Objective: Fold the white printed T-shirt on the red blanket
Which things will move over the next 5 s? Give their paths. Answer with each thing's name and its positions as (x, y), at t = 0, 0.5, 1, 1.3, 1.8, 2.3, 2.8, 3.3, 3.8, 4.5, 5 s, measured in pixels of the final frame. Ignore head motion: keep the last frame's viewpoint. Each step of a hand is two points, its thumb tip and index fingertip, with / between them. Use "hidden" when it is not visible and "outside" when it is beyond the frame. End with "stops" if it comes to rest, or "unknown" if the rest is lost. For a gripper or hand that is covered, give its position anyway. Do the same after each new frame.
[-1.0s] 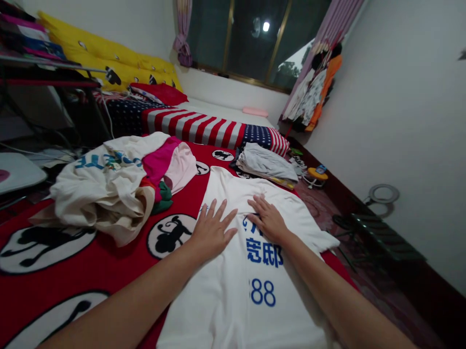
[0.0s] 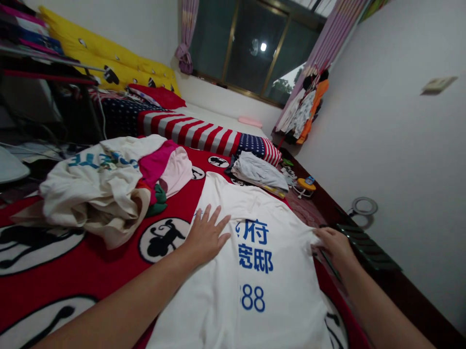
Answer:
white T-shirt with blue print: (246, 257) (231, 265) (232, 274) (234, 274) (232, 278) (226, 258) (228, 244) (228, 245) (227, 246) (230, 249) (226, 256)
left hand: (228, 233)/(230, 216) (221, 233)/(225, 218) (227, 235)/(234, 212) (221, 228)/(234, 222) (237, 205)/(236, 197) (233, 212)/(222, 198) (214, 199)/(214, 202) (209, 198)/(211, 190) (210, 198)/(215, 191) (231, 216)/(220, 196) (225, 219)/(218, 197)
right hand: (313, 228)/(317, 233) (261, 246)/(257, 236) outside/(303, 331) (334, 332)/(332, 335) outside/(271, 330) outside (254, 190)/(253, 184) (266, 189)/(264, 188) (227, 190)/(228, 192) (251, 189)/(250, 188) (258, 195)/(257, 193)

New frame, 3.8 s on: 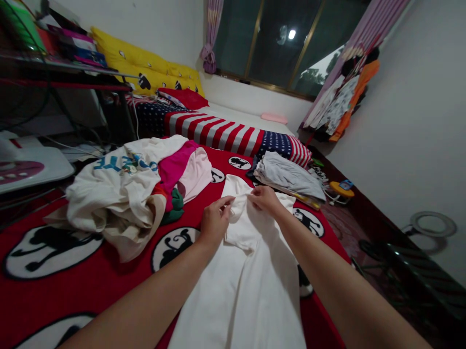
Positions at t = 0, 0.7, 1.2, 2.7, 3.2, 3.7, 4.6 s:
white T-shirt with blue print: (248, 267) (250, 269) (245, 275) (265, 233) (268, 237) (261, 273) (262, 283)
left hand: (230, 207)/(235, 198) (253, 230)/(240, 204) (246, 233)/(238, 205) (244, 206)/(245, 220) (244, 232)/(244, 223) unknown
right hand: (248, 198)/(249, 200) (277, 198)/(275, 196) (286, 205)/(284, 202) (293, 224)/(286, 221) (296, 249)/(290, 226) (309, 286)/(311, 292) (263, 215)/(263, 212)

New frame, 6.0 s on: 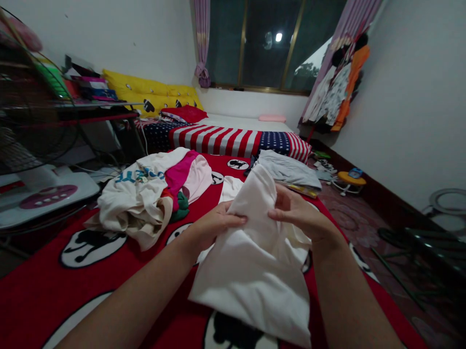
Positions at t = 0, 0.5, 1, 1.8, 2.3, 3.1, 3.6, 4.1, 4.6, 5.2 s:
white T-shirt with blue print: (255, 257) (253, 250) (253, 249) (257, 251) (253, 248) (254, 228) (253, 234) (248, 235) (251, 238) (248, 232)
left hand: (252, 224)/(254, 211) (232, 225)/(225, 209) (247, 216)/(249, 199) (275, 187)/(266, 193) (245, 195)/(240, 186) (238, 173)/(232, 173) (236, 211)/(241, 203) (282, 197)/(294, 195) (277, 188)/(278, 190) (249, 196)/(252, 191)
right hand: (268, 211)/(261, 188) (274, 192)/(276, 182) (292, 232)/(286, 225) (278, 198)/(280, 210) (287, 208)/(290, 211) (283, 179)/(282, 182) (283, 233)/(284, 228) (265, 277)/(260, 269) (266, 281)/(266, 282) (261, 276)/(263, 279)

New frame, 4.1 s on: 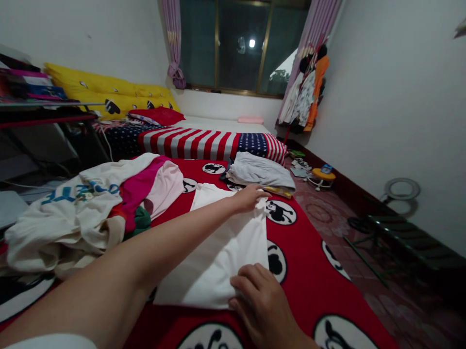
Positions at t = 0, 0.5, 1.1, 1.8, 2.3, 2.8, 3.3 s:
white T-shirt with blue print: (222, 247) (225, 250) (222, 244) (224, 246) (234, 253) (234, 252) (230, 249)
left hand: (257, 200)/(269, 198) (252, 191)/(254, 193) (223, 204)/(227, 197) (236, 218)/(228, 198) (236, 216)/(228, 196) (234, 213)/(226, 197) (219, 208)/(212, 195)
right hand: (238, 297)/(231, 290) (239, 302)/(238, 305) (232, 298)/(235, 302) (248, 271)/(245, 266) (253, 190)/(255, 189) (251, 190)/(252, 187) (239, 203)/(247, 192)

